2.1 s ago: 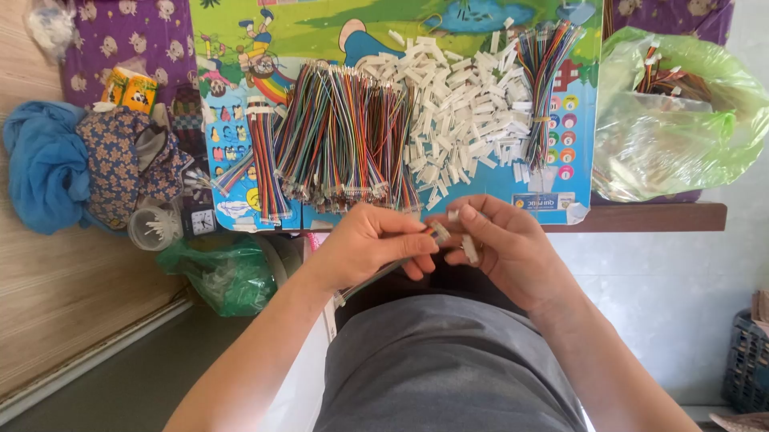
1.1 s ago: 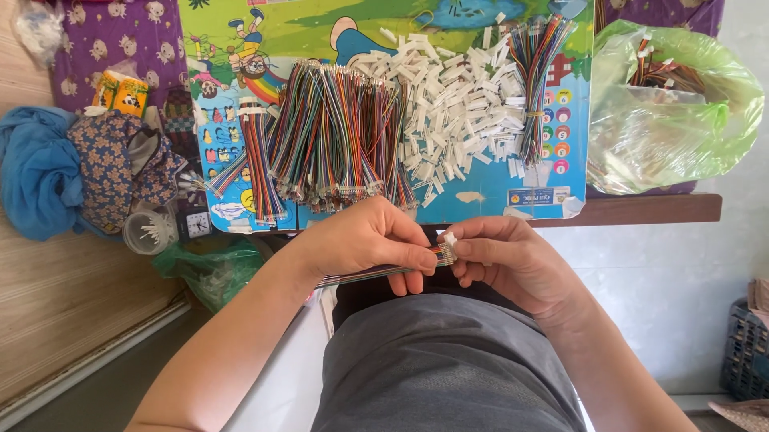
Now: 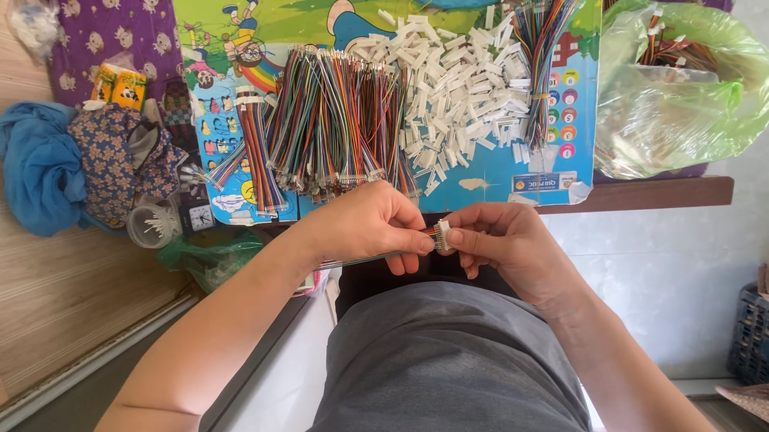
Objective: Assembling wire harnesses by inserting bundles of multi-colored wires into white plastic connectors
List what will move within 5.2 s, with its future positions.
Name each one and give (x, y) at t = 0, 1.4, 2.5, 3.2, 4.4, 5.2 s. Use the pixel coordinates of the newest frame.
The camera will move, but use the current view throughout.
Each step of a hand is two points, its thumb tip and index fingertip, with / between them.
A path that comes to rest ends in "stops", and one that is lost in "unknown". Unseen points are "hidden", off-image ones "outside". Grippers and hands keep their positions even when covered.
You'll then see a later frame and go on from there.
multi-colored wire bundle: (375, 257) (352, 227) (355, 228) (249, 152) hidden hidden
multi-colored wire bundle: hidden hidden hidden hidden (394, 140) (379, 149)
white plastic connector: (443, 234) (431, 229) (424, 223) hidden hidden hidden
left hand: (431, 251)/(429, 257) (421, 233)/(417, 253) (410, 225)/(400, 236) (277, 130)/(271, 128) (405, 192)/(398, 192) (414, 183)/(421, 173)
right hand: (447, 239)/(440, 229) (430, 235)/(431, 229) (424, 223)/(421, 222) (341, 175)/(365, 168) (426, 205)/(408, 238) (415, 236)/(417, 252)

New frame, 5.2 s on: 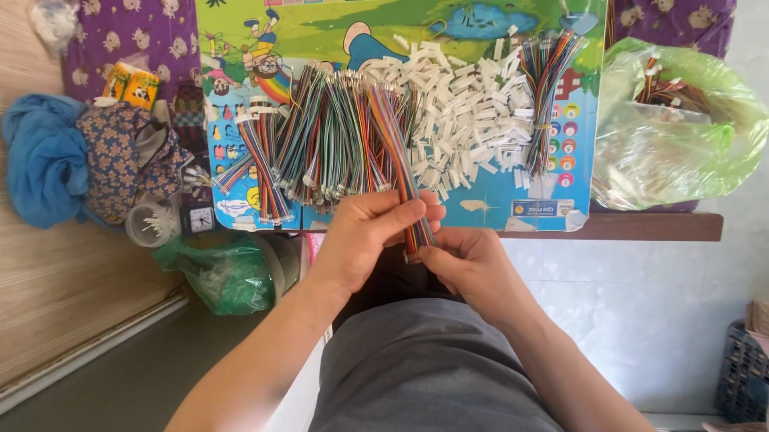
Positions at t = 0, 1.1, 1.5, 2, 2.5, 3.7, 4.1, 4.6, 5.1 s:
multi-colored wire bundle: (394, 168) (411, 285) (420, 280) (413, 282) (405, 285) (449, 251) (445, 263) (383, 282) (376, 277)
white plastic connector: hidden hidden hidden hidden hidden (458, 234) (446, 249) (454, 254) (448, 249)
left hand: (427, 203)/(434, 194) (449, 248)/(449, 250) (455, 247)/(457, 251) (447, 243)/(449, 240) (447, 242)/(446, 243) (455, 264)/(460, 266) (452, 275)/(454, 282) (437, 275)/(437, 279) (433, 271)/(431, 273)
right hand: (423, 254)/(424, 269) (433, 220)/(430, 220) (453, 207)/(444, 222) (452, 195)/(432, 237) (424, 220)/(422, 217) (458, 241)/(448, 223) (452, 261)/(440, 246) (464, 261)/(451, 247) (460, 257)/(447, 244)

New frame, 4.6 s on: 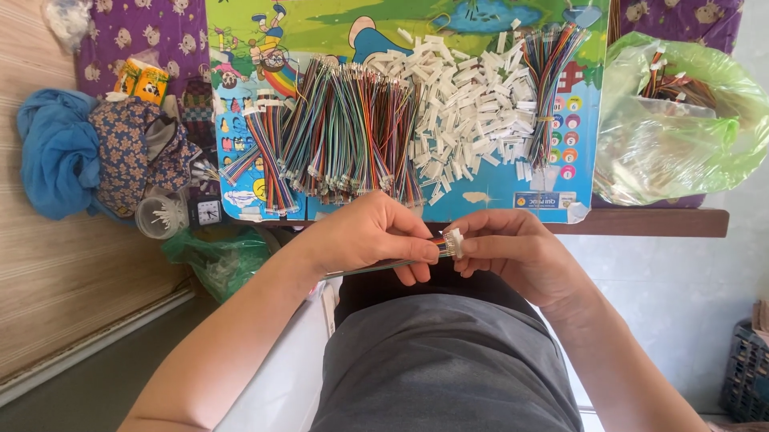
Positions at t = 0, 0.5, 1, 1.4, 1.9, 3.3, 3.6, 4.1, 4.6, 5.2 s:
multi-colored wire bundle: (384, 265) (378, 260) (381, 255) (379, 249) (377, 248) (377, 227) (371, 221) (365, 225) (362, 223) (359, 218)
white plastic connector: (454, 241) (448, 235) (450, 237) (446, 241) (444, 240) (446, 231) (443, 221) (437, 230) (431, 232) (435, 221)
left hand: (437, 259)/(437, 263) (433, 254)/(432, 257) (435, 253)/(435, 256) (429, 251)/(430, 255) (427, 252)/(427, 255) (434, 241)/(430, 250) (437, 232)/(435, 247) (424, 234)/(422, 252) (417, 231)/(416, 249) (419, 222)/(408, 237)
right hand: (464, 247)/(451, 234) (460, 244)/(447, 231) (459, 240)/(447, 231) (455, 245)/(445, 234) (452, 242)/(441, 233) (448, 234)/(445, 227) (442, 225)/(440, 220) (437, 236)/(436, 230) (432, 236)/(428, 231) (434, 222)/(432, 217)

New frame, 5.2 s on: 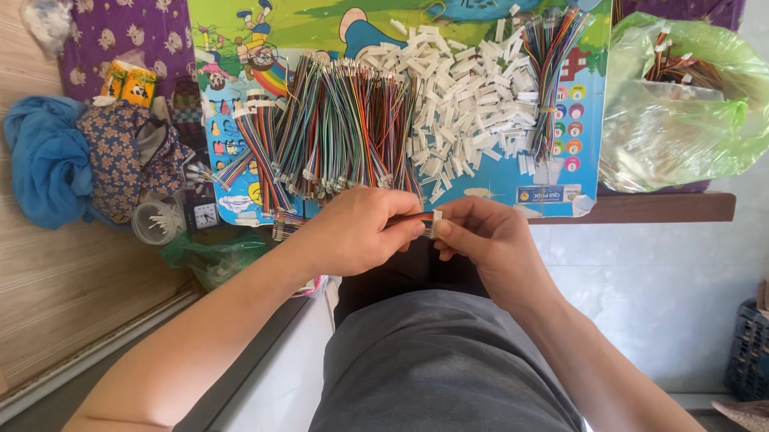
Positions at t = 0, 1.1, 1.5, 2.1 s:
multi-colored wire bundle: (357, 223) (253, 167) hidden hidden
white plastic connector: (436, 223) (238, 111) hidden hidden
left hand: (419, 226)/(408, 242) (243, 127)/(248, 129) (311, 148)/(303, 156) (379, 192)/(367, 166)
right hand: (435, 224)/(432, 219) (445, 126)/(459, 99) (444, 114)/(457, 112) (484, 49)/(473, 71)

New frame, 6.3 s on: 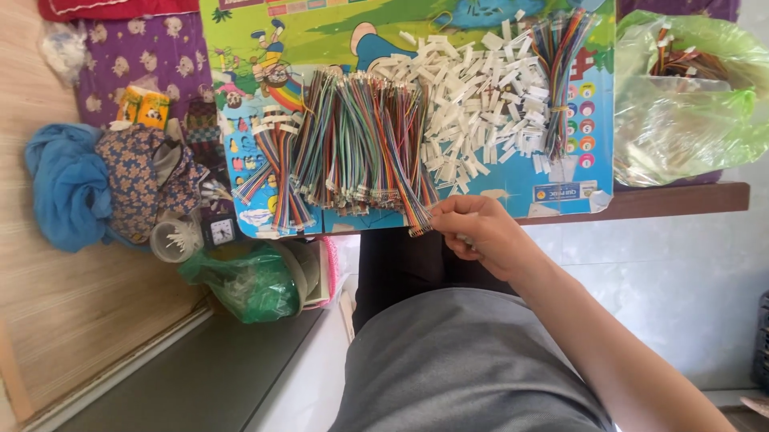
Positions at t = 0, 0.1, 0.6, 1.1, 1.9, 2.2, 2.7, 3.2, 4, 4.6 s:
multi-colored wire bundle: (396, 168) (398, 177) (397, 157) (397, 163) (415, 195) (429, 216) (441, 252) (449, 260) (441, 264) (440, 241)
handful of white plastic connectors: (466, 242) (474, 225) (465, 238) (471, 237) (488, 255) (498, 268) (515, 240) (511, 241) (517, 241) (509, 241)
left hand: (103, 197)/(169, 186) (228, 209)/(267, 195) (428, 225)/(433, 213) (429, 221)/(438, 216) (418, 173)/(428, 171) (427, 151)/(440, 154) (471, 219)/(470, 229) (480, 224)/(478, 235) (478, 226)/(476, 230) (468, 208)/(473, 212)
right hand: (433, 221)/(435, 225) (436, 229)/(437, 232) (428, 239)/(428, 243) (428, 240)/(433, 245) (451, 269)/(455, 270) (461, 276)/(458, 279) (470, 191)/(464, 217) (472, 193)/(467, 211) (477, 194)/(473, 217) (498, 172)/(464, 187)

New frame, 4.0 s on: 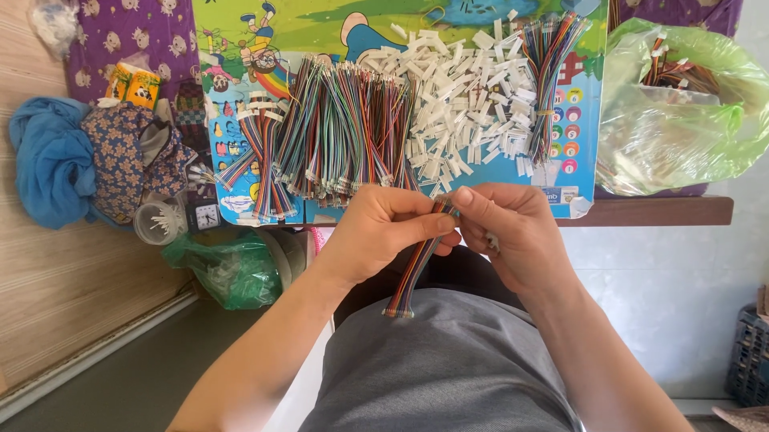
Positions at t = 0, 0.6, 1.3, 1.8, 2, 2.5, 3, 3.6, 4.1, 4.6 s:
multi-colored wire bundle: (417, 260) (418, 237) (409, 251) (446, 245) (390, 260) (377, 254) (375, 251) (378, 248) (373, 249) (368, 251)
white plastic connector: hidden (486, 219) (458, 211) (439, 224) (446, 229) (453, 230) (451, 231) (451, 233) (443, 234) (442, 234)
handful of white plastic connectors: (493, 241) (487, 241) (481, 247) (491, 241) (498, 253) (504, 240) (501, 227) (499, 227) (494, 229) (488, 231)
left hand: (455, 225)/(452, 228) (448, 206)/(452, 210) (450, 231)/(454, 231) (451, 256)/(453, 256) (444, 261)/(445, 263) (437, 251)/(436, 252) (433, 249)/(431, 251) (434, 249)/(433, 252) (429, 245)/(429, 250) (427, 246)/(427, 252)
right hand: (456, 192)/(452, 215) (479, 171)/(446, 185) (456, 214)/(443, 204) (450, 238)/(439, 222) (454, 243)/(445, 229) (464, 242)/(454, 225) (460, 243)/(451, 226) (459, 243)/(451, 229) (450, 242)/(447, 227) (444, 241)/(442, 230)

